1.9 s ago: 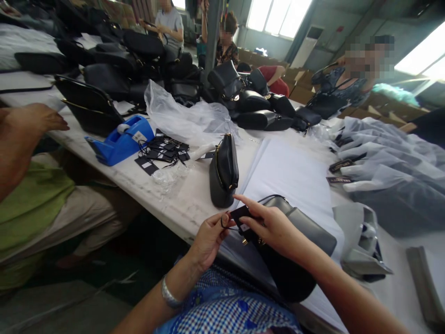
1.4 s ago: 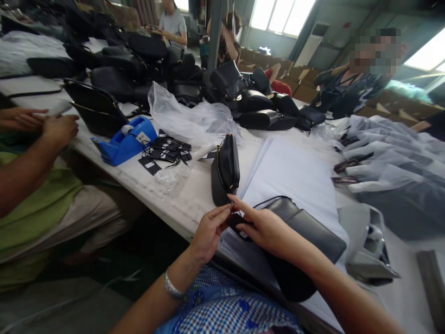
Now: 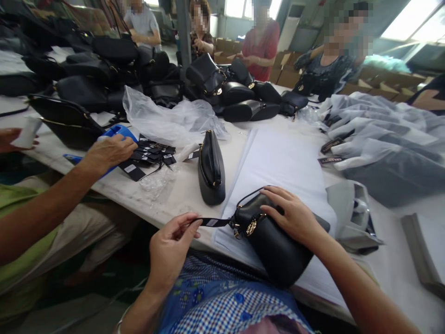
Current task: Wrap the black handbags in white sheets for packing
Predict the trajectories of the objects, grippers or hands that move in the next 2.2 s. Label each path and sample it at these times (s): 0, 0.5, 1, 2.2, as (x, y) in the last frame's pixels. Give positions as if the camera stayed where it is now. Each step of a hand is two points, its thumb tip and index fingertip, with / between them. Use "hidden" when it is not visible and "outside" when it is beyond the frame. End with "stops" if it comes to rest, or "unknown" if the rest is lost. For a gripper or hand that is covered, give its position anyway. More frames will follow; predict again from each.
black handbag with gold charm: (280, 237) (287, 235) (314, 251) (297, 212)
left hand: (200, 221)/(195, 214) (176, 233)/(170, 217) (281, 240)/(281, 225) (273, 211)/(278, 209)
right hand: (264, 205)/(260, 191) (283, 194)/(287, 188) (321, 203)/(313, 200) (310, 214)/(310, 200)

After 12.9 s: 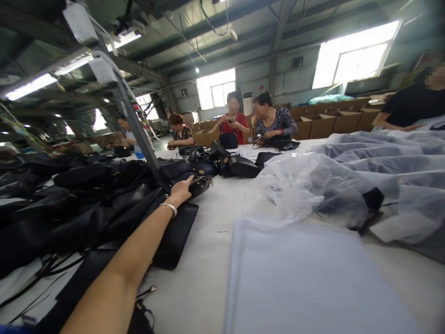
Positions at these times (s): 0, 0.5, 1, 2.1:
black handbag with gold charm: (196, 186) (162, 198) (157, 230) (201, 246)
left hand: (194, 194)/(194, 180) (136, 198)/(144, 185) (129, 222)/(132, 213) unknown

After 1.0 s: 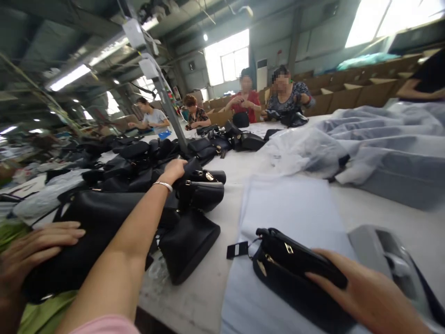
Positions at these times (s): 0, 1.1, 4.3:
black handbag with gold charm: (300, 278) (320, 300) (160, 197)
black hang tag with string: (237, 250) (237, 250) (177, 230)
black handbag with gold charm: (203, 174) (229, 179) (229, 179)
left hand: (194, 166)/(192, 163) (268, 298)/(265, 266) (164, 210)/(160, 207)
right hand: (313, 273)/(312, 257) (343, 313)/(331, 260) (270, 260)/(262, 242)

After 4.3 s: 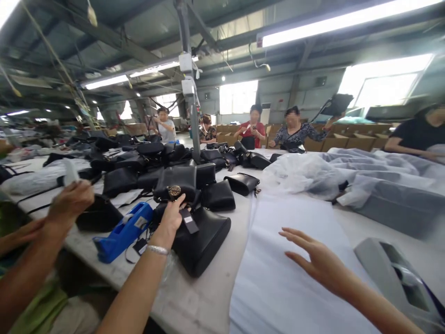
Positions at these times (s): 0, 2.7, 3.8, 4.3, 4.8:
black handbag with gold charm: (175, 188) (175, 201) stops
black handbag with gold charm: (242, 183) (263, 182) (334, 309) stops
black hang tag with string: hidden hidden hidden (148, 248) (202, 287)
left hand: (186, 195)/(182, 193) (253, 182)/(249, 180) (158, 246)/(160, 241) (150, 246)/(138, 237) (184, 273)/(168, 244)
right hand: (288, 251)/(280, 234) (289, 270)/(280, 261) unknown

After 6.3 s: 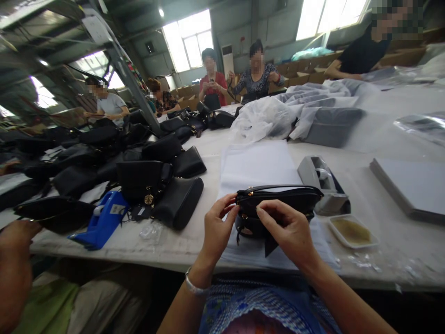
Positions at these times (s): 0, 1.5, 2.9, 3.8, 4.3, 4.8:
black handbag with gold charm: (278, 210) (297, 214) stops
black hang tag with string: (271, 243) (262, 228) (264, 226) (266, 222) stops
left hand: (239, 206)/(237, 195) (252, 213)/(247, 208) (252, 215)/(256, 219) (257, 212)/(255, 204) (254, 211)/(254, 206) (240, 209)/(236, 205)
right hand: (260, 212)/(258, 213) (260, 221)/(256, 216) (262, 220)/(259, 215) (264, 213)/(262, 212) (265, 218)/(259, 210) (271, 227)/(268, 215)

